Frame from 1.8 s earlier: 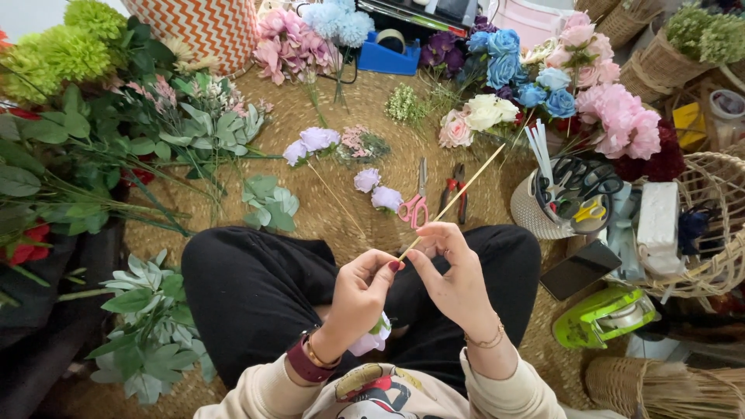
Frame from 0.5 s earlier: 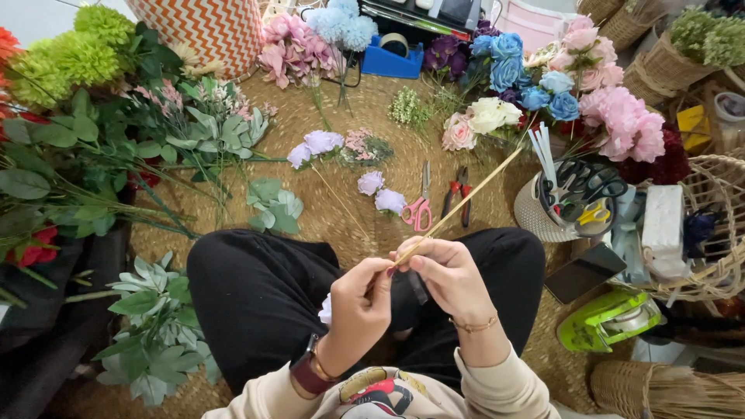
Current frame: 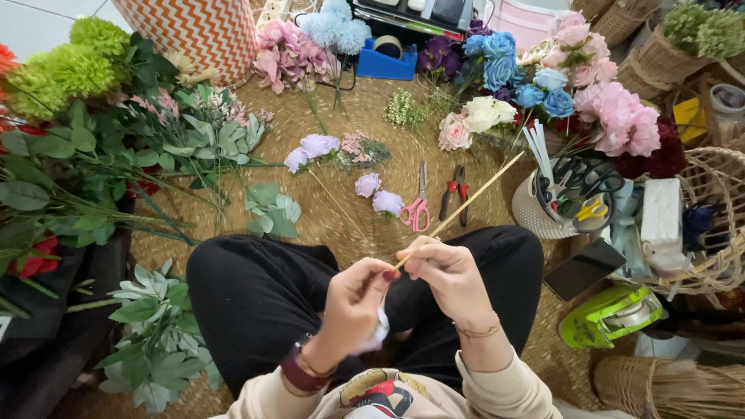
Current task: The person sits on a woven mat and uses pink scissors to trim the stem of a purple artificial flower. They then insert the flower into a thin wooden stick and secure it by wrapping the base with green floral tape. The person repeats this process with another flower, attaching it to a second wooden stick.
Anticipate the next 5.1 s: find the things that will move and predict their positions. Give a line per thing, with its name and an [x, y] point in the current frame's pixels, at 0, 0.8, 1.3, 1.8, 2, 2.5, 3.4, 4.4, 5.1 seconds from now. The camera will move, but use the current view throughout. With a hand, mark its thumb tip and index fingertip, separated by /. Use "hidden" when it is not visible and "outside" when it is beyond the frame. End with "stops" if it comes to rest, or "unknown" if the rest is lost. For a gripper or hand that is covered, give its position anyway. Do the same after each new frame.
lavender artificial rose: [375, 334] [354, 379] [352, 371] [366, 359] [371, 354] [370, 370] hidden hidden hidden
thin wooden stick: [454, 215] [452, 240] [452, 251] [468, 278] [462, 252] [457, 261] [479, 271] [480, 258] [491, 287]
left hand: [388, 274]/[396, 278] [402, 314]/[400, 327] [401, 321]/[402, 333] [407, 347]/[409, 362] [399, 307]/[401, 308] [404, 326]/[402, 334] [399, 344]/[401, 358] [391, 342]/[394, 347] [405, 369]/[407, 376]
right hand: [407, 265]/[407, 268] [412, 297]/[402, 297] [405, 310]/[402, 307] [413, 339]/[404, 336] [405, 295]/[402, 290] [411, 314]/[409, 322] [417, 329]/[415, 322] [431, 306]/[436, 309] [439, 349]/[440, 343]

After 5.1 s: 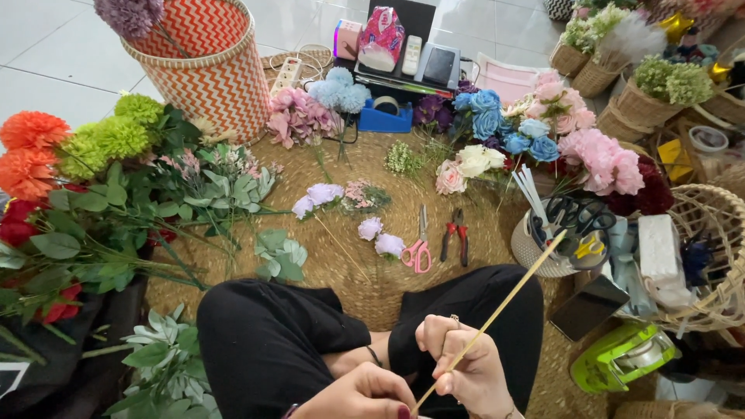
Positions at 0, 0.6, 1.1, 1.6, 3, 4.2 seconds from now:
lavender artificial rose: hidden outside outside outside outside [368, 392]
thin wooden stick: [487, 324] [411, 311] [403, 299] [415, 305] [437, 297] [419, 261]
left hand: [410, 411]/outside [370, 409]/outside [370, 400]/[377, 407] [373, 397]/[377, 408] [387, 384]/[386, 396] [378, 344]/[385, 330]
right hand: [437, 383]/[440, 379] [574, 317]/[570, 336] [624, 366]/[629, 373] [612, 385]/[615, 392] [560, 403]/[565, 386] [391, 330]/[388, 278]

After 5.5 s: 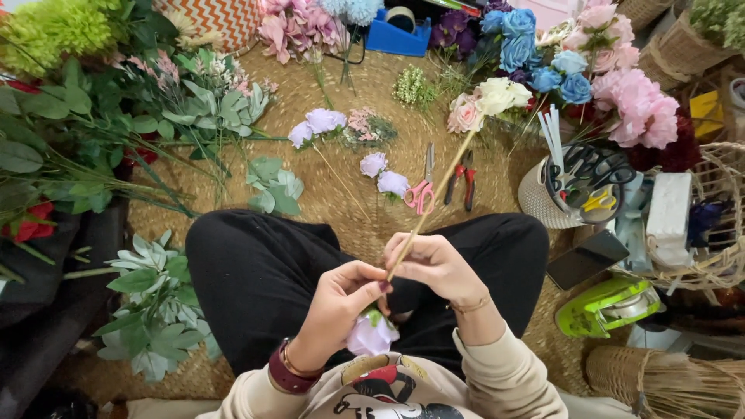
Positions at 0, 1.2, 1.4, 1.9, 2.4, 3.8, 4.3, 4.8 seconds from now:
lavender artificial rose: [371, 334] [384, 318] [375, 352] [377, 353] [389, 333] hidden [351, 347] [337, 171]
thin wooden stick: [428, 209] [444, 203] [464, 230] [454, 224] [438, 208] [446, 228] [413, 250] [376, 215]
left hand: [387, 286]/[387, 282] [390, 287]/[393, 284] [399, 322]/[404, 330] [398, 318]/[396, 335] [393, 292]/[394, 296] [398, 336]/[402, 349] [378, 305]/[380, 315] [316, 232]/[336, 241]
right hand: [394, 268]/[390, 271] [392, 274]/[402, 285] [401, 312]/[403, 309] [403, 309]/[399, 306] [397, 285]/[407, 294] [401, 332]/[412, 331] [392, 296]/[383, 291] [373, 201]/[366, 205]

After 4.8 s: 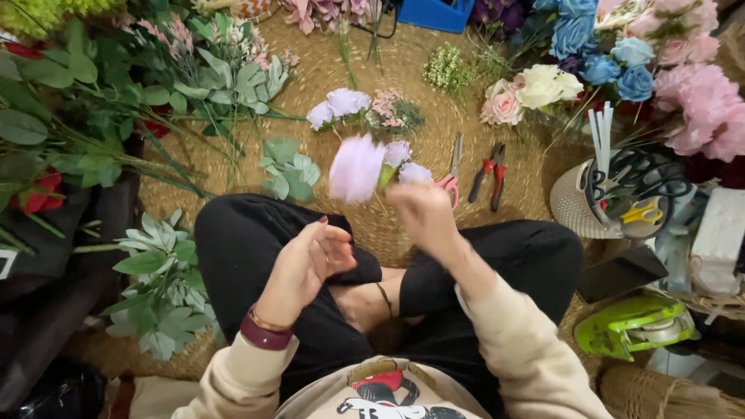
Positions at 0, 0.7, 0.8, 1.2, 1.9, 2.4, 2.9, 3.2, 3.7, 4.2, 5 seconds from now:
lavender artificial rose: [357, 169] [377, 113] stops
thin wooden stick: [399, 220] [367, 178] stops
lavender artificial rose: [397, 152] [397, 152] [386, 153] [414, 132] [426, 255] [454, 272] [457, 265] [408, 267] [371, 261] [371, 262] [389, 257]
thin wooden stick: hidden hidden hidden hidden hidden hidden hidden [614, 381] [543, 327] [516, 331] [506, 325]
left hand: [330, 228]/[351, 239] [349, 231]/[355, 236] [350, 232]/[357, 236] [363, 226]/[350, 202] [388, 288]/[397, 281] [411, 296]/[412, 300] [427, 295]/[428, 303] [429, 293]/[437, 291] [421, 292]/[429, 288] [404, 279]/[413, 278] [394, 304]/[395, 264]
right hand: [394, 202]/[386, 205] [388, 138]/[390, 133] [384, 157]/[392, 147] [407, 154]/[414, 125] outside outside outside [551, 350]/[531, 332] [457, 318]/[448, 304] [454, 309]/[437, 295] [447, 315]/[427, 315]

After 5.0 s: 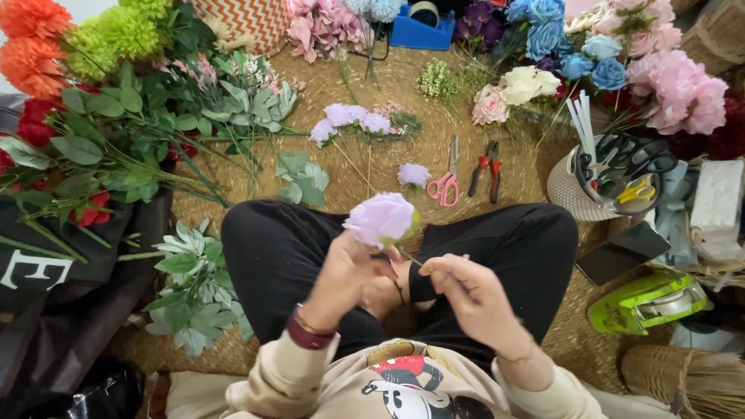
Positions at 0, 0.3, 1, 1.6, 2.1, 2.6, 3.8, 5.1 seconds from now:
lavender artificial rose: [380, 219] [369, 248] [367, 259] [367, 270] [344, 260] [358, 263] [360, 325] [354, 323]
thin wooden stick: [489, 276] [486, 275] [447, 264] [458, 264] [465, 253] [481, 243] [453, 219] [434, 217]
left hand: [388, 262]/[389, 233] [388, 261]/[388, 229] [384, 265]/[379, 244] [390, 271]/[375, 252] [362, 260]/[346, 245] [345, 284]/[346, 202] [386, 290]/[418, 271] [376, 277]/[375, 299]
right hand: [438, 275]/[422, 278] [468, 253]/[454, 259] [405, 269]/[397, 265] [409, 264]/[397, 263] [429, 255]/[424, 253] [448, 247]/[441, 249] [406, 268]/[408, 272] [580, 254]/[585, 246]

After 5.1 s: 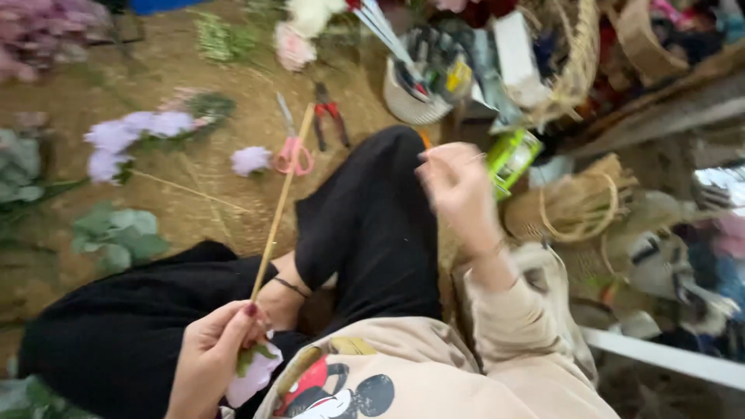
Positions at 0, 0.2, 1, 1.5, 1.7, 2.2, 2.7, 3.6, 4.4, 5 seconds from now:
lavender artificial rose: [251, 372] [258, 367] [278, 372] [271, 377] [274, 376] [276, 377] [282, 374] [280, 379] [277, 383] [287, 372]
thin wooden stick: [279, 209] [288, 206] [320, 210] [310, 212] [317, 214] [320, 213] [330, 219] [326, 222] [320, 218] [321, 189]
left hand: [250, 310]/[263, 331] [257, 305]/[272, 326] [280, 306]/[295, 324] [273, 312]/[288, 329] [277, 312]/[291, 330] [282, 311]/[294, 328] [290, 314]/[300, 334] [287, 314]/[296, 336] [282, 319]/[294, 340] [290, 303]/[309, 313]
right hand: [427, 174]/[428, 164] [574, 187]/[568, 194] [509, 173]/[515, 175] [495, 196]/[497, 198] [499, 197]/[500, 196] [498, 194]/[496, 196] [503, 196]/[499, 201] [499, 194]/[502, 200] [477, 271]/[467, 240] [342, 281]/[327, 278]

